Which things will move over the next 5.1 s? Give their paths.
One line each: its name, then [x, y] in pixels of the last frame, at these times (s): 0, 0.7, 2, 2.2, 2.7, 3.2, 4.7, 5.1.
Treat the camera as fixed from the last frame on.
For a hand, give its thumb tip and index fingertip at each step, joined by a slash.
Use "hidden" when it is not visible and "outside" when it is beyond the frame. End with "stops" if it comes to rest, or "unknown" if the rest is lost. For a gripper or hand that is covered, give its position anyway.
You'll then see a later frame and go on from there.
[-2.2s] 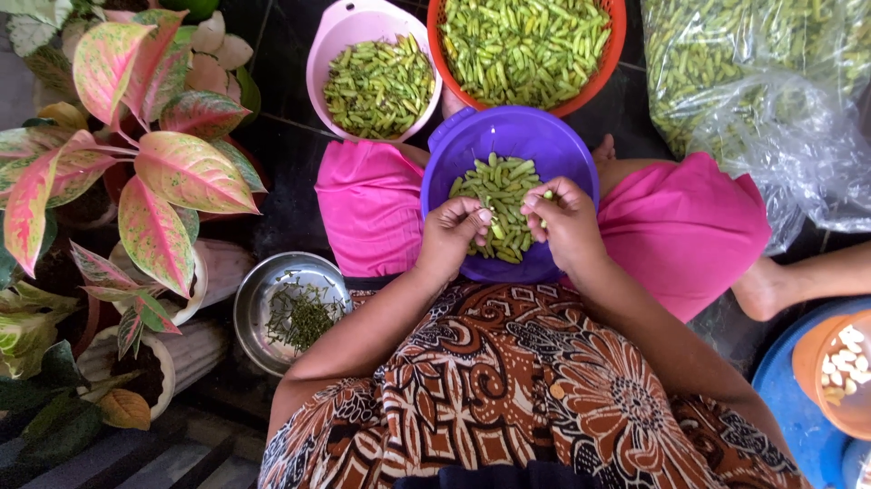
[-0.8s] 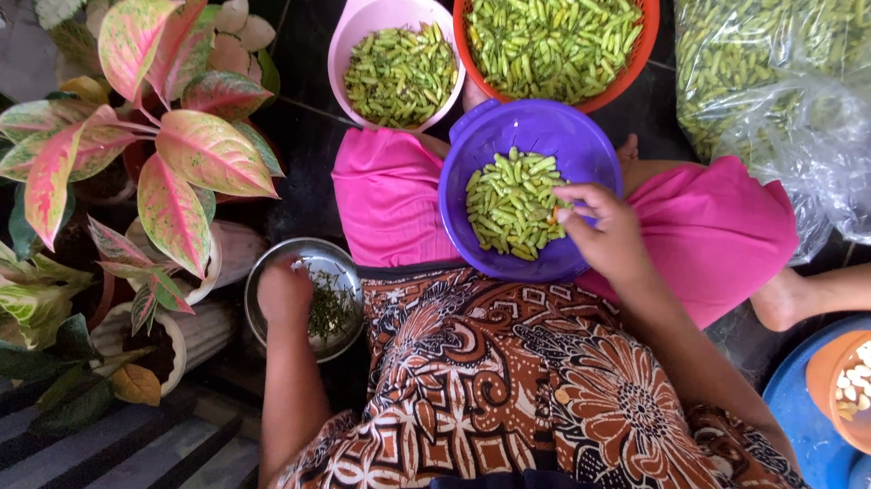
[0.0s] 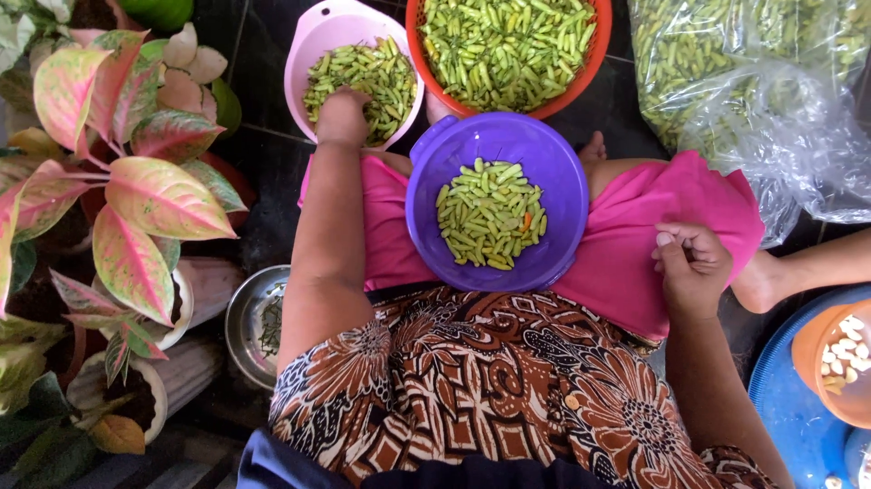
small green chili pepper: hidden hidden [497, 213] [479, 230] hidden hidden hidden hidden
left hand: [352, 120]/[368, 99] [347, 90]/[351, 83] [462, 221]/[466, 215] [453, 212]/[456, 207] [439, 218]/[442, 209] [273, 319]/[270, 329] [340, 127]/[345, 116] [334, 128]/[339, 103]
right hand: [665, 239]/[663, 231] [669, 236]/[668, 228] [501, 197]/[489, 196] [492, 218]/[482, 233] [475, 249]/[467, 247] [542, 221]/[536, 197] [674, 217]/[681, 213] [673, 217]/[680, 213]

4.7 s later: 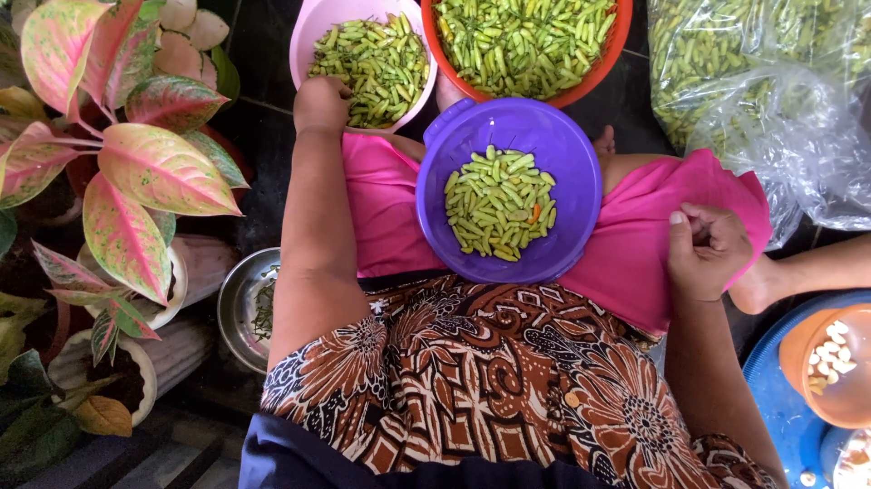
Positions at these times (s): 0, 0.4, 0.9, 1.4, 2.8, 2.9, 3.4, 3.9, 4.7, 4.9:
small green chili pepper: hidden hidden hidden hidden hidden [342, 69] [478, 184] [502, 200] hidden hidden
left hand: [342, 105]/[347, 93] [336, 105]/[342, 79] [363, 93]/[347, 85] [348, 103]/[359, 74] [337, 76]/[340, 67] [326, 73]/[322, 66] [463, 178]/[455, 165] [483, 210]/[474, 195] [481, 222]/[473, 208] [392, 211]/[381, 195]
right hand: [681, 216]/[688, 213] [680, 217]/[688, 213] [682, 219]/[691, 215] [680, 217]/[688, 214] [677, 217]/[684, 215] [676, 217]/[682, 215] [492, 207]/[490, 174] [522, 208]/[515, 204] [504, 197]/[507, 195] [508, 212]/[520, 168]

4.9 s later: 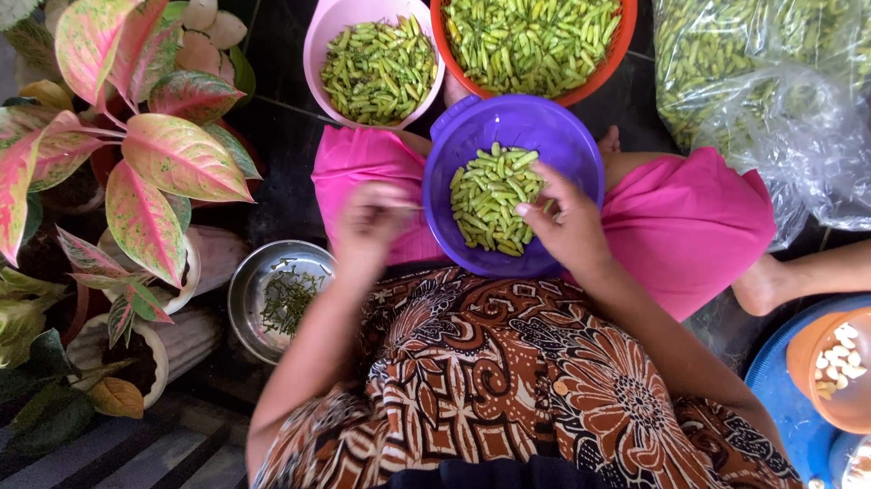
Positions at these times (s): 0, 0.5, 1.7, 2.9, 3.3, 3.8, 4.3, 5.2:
bunch of green chili peppers: hidden hidden [419, 21] [506, 222] [495, 208] [511, 227] [495, 207] [501, 222]
left hand: [407, 208]/[397, 191] [288, 265]/[283, 270] [434, 65]/[437, 32] [497, 213]/[502, 208] [491, 195]/[492, 186] [507, 218]/[506, 217] [481, 195]/[484, 190] [495, 202]/[496, 200]
right hand: [520, 211]/[533, 168] [666, 223]/[699, 189] [691, 221]/[707, 211] [538, 190]/[505, 179] [511, 199]/[500, 182] [518, 191]/[517, 203] [541, 190]/[541, 177] [509, 196]/[510, 204]

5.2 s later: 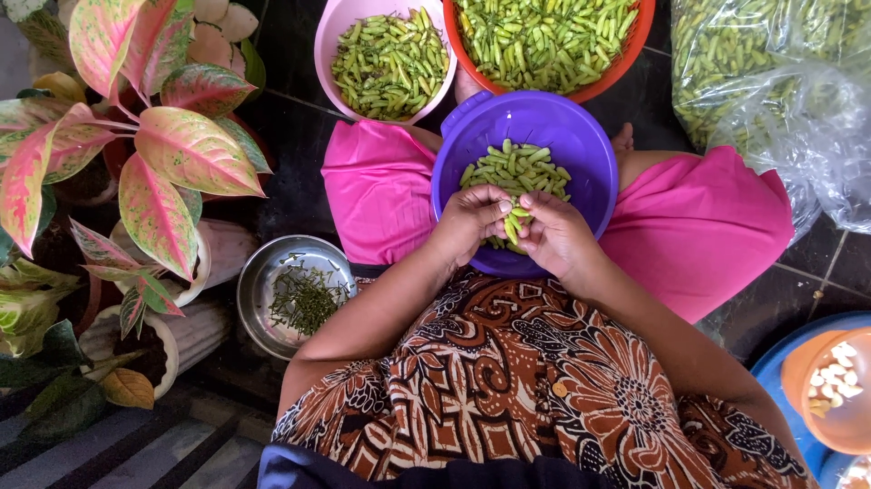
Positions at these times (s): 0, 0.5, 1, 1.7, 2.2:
bunch of green chili peppers: [513, 223] [485, 192] [471, 190] [491, 211] [491, 218]
left hand: [508, 202]/[509, 200] [469, 176]/[472, 173] [457, 176]/[456, 172] [480, 199]/[484, 190] [482, 199]/[487, 191]
right hand: [522, 197]/[523, 205] [561, 190]/[560, 179] [519, 172]/[523, 159] [505, 200]/[512, 187] [507, 207]/[511, 193]

